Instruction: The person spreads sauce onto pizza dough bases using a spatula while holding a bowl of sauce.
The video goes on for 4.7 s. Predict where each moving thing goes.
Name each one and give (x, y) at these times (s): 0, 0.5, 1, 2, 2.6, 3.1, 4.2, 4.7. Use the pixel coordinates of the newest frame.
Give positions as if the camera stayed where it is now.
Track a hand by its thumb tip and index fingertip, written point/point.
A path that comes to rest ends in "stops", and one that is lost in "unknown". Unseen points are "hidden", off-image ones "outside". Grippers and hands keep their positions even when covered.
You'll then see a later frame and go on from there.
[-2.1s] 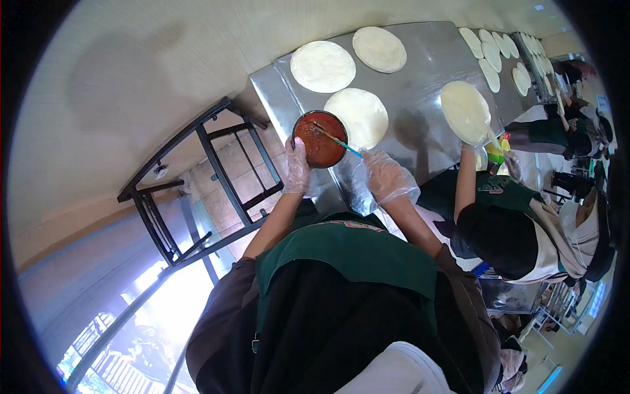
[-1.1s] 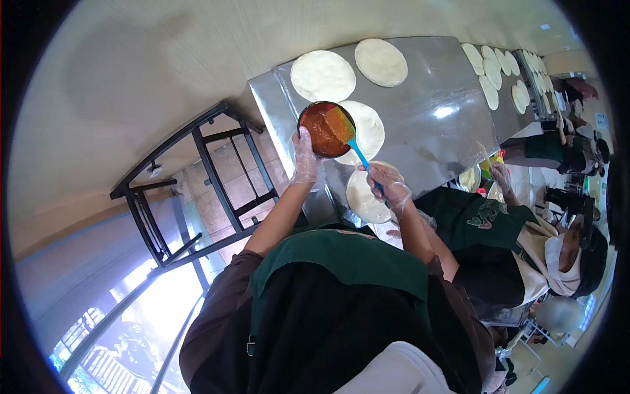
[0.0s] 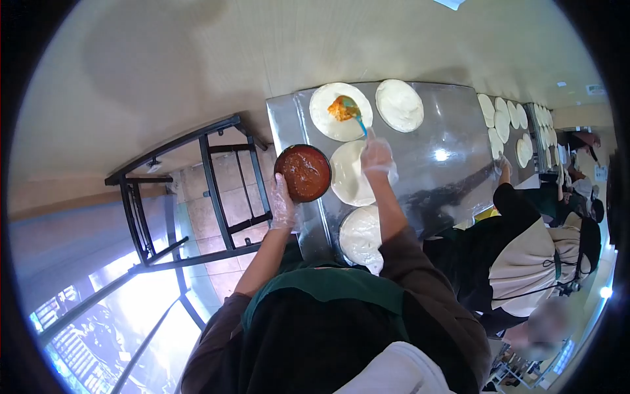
dark round bowl of red sauce: (302, 173) (297, 171) (298, 172) (305, 163) (324, 148) (314, 154) (300, 179) (298, 180)
blue-handled silicone spatula: (359, 120) (339, 115) (340, 118) (371, 141) (348, 165) (369, 128) (348, 116) (339, 107)
left hand: (275, 174)/(284, 168) (269, 173)/(281, 168) (272, 175)/(281, 169) (280, 162)/(289, 157) (302, 144)/(302, 143) (289, 152)/(293, 148) (273, 185)/(281, 174) (270, 187)/(280, 177)
right hand: (368, 146)/(369, 131) (351, 138)/(350, 123) (358, 135)/(355, 125) (388, 158)/(385, 149) (364, 184)/(356, 180) (383, 155)/(382, 143) (362, 138)/(358, 128) (355, 121)/(350, 114)

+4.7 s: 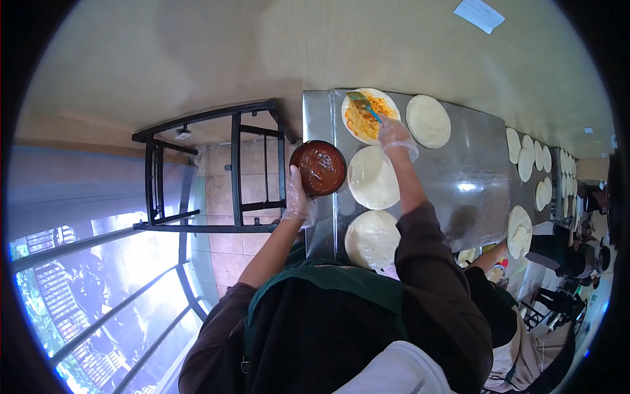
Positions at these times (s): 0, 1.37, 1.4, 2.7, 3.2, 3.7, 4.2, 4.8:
dark round bowl of red sauce: (318, 168) (320, 168) (320, 168) (325, 172) (326, 172) (330, 173) (329, 174) (324, 179)
blue-handled silicone spatula: (370, 110) (401, 114) (395, 111) (381, 110) (382, 128) (405, 137) (386, 153) (376, 157)
left hand: (291, 168)/(301, 163) (293, 166)/(304, 160) (293, 166)/(305, 161) (299, 169)/(307, 163) (301, 168)/(313, 163) (305, 168)/(317, 163) (302, 170)/(314, 164) (297, 174)/(309, 167)
right hand: (383, 126)/(379, 119) (400, 126)/(400, 129) (399, 127)/(399, 130) (385, 128)/(386, 123) (394, 155)/(394, 141) (410, 157)/(411, 153) (394, 175)/(395, 167) (385, 179)/(386, 169)

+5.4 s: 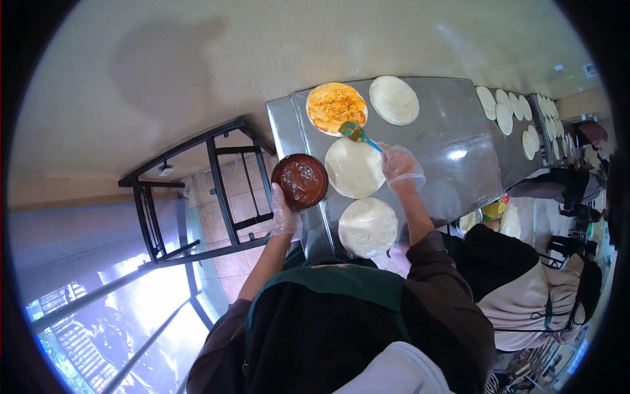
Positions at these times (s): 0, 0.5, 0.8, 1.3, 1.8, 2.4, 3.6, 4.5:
dark round bowl of red sauce: (300, 181) (303, 179) (303, 176) (297, 177) (300, 183) (308, 180) (302, 209) (301, 225)
blue-handled silicone spatula: (366, 140) (374, 111) (371, 106) (350, 154) (360, 142) (328, 179) (359, 185) (365, 166)
left hand: (274, 184)/(287, 175) (276, 182)/(291, 173) (275, 178)/(290, 170) (269, 179)/(285, 170) (271, 185)/(285, 176) (282, 181)/(287, 175) (278, 209)/(287, 199) (274, 232)/(285, 216)
right hand: (385, 154)/(384, 147) (391, 123)/(389, 120) (384, 120)/(383, 115) (364, 169)/(364, 162) (379, 156)/(378, 152) (353, 195)/(351, 193) (369, 213)/(371, 200) (373, 188)/(371, 178)

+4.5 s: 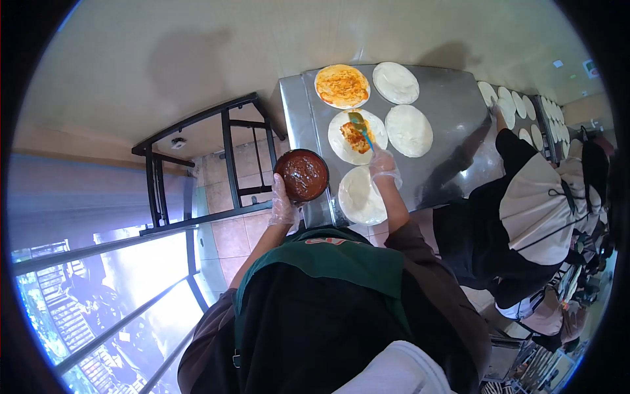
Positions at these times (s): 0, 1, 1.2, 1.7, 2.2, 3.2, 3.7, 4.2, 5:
blue-handled silicone spatula: (365, 134) (356, 143) (353, 155) (372, 172) (391, 165) (397, 155) (396, 140) (392, 153) (382, 168)
right hand: (373, 154)/(372, 146) (370, 162)/(366, 155) (369, 169)/(367, 164) (386, 184)/(383, 178) (402, 186)/(401, 177) (406, 172)/(407, 164) (405, 160)/(407, 154) (401, 172)/(401, 172) (387, 188)/(389, 184)

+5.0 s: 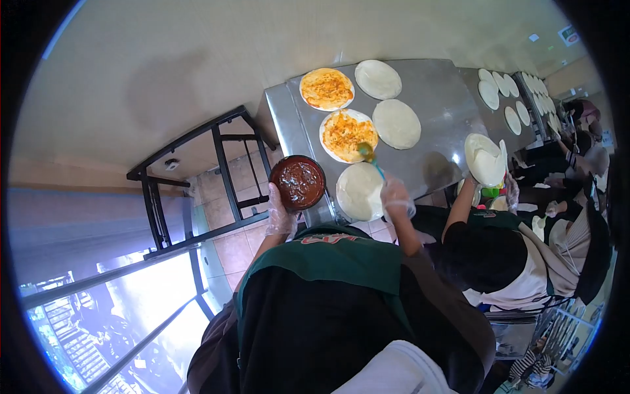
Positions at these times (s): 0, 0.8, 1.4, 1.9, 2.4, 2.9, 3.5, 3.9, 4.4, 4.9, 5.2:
dark round bowl of red sauce: (297, 182) (315, 161) (305, 176) (305, 178) (304, 179) (299, 181) (300, 184) (301, 184) (297, 188) stops
blue-handled silicone spatula: (375, 164) (348, 167) (363, 127) (350, 124) (342, 125) (345, 145) (342, 137) (346, 146) (375, 156) (384, 127) (389, 129)
left hand: (270, 183)/(285, 172) (288, 162)/(298, 160) (280, 176)/(289, 169) (281, 177)/(290, 174) (279, 180)/(290, 174) (273, 182)/(284, 173) (273, 183)/(289, 175) (274, 185)/(289, 176) (268, 191)/(286, 179) stops
right hand: (383, 182)/(384, 179) (372, 185)/(361, 185) (367, 144)/(369, 143) (363, 135)/(363, 136) (359, 132)/(359, 135) (366, 138)/(365, 140) (363, 143)/(362, 141) (369, 147)/(365, 147) (398, 161)/(394, 155) (392, 138)/(389, 136) (398, 141)/(396, 140)

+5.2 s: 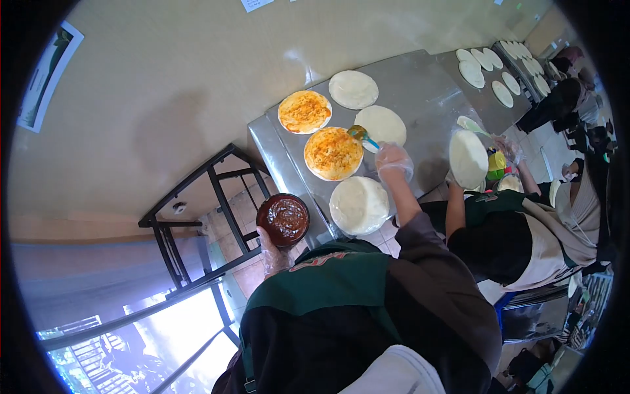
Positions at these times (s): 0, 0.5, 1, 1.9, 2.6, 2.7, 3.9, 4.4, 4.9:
dark round bowl of red sauce: (282, 220) (288, 217) (293, 217) (292, 231) (287, 221) (287, 221) (331, 207) (314, 226) (307, 232)
blue-handled silicone spatula: (368, 139) (353, 136) (369, 164) (359, 138) (356, 146) (369, 157) (365, 211) (372, 209) (364, 224)
left hand: (255, 228)/(272, 211) (261, 224)/(277, 211) (265, 224)/(280, 208) (265, 239)/(281, 222) (260, 229)/(276, 213) (261, 228)/(277, 211) (307, 204)/(316, 200) (290, 228)/(300, 221) (283, 237)/(296, 225)
right hand: (379, 149)/(377, 148) (368, 147)/(368, 148) (382, 173)/(382, 173) (371, 159)/(371, 154) (370, 164)/(372, 157) (381, 171)/(381, 164) (385, 229)/(382, 224) (392, 230)/(388, 220) (388, 236)/(382, 228)

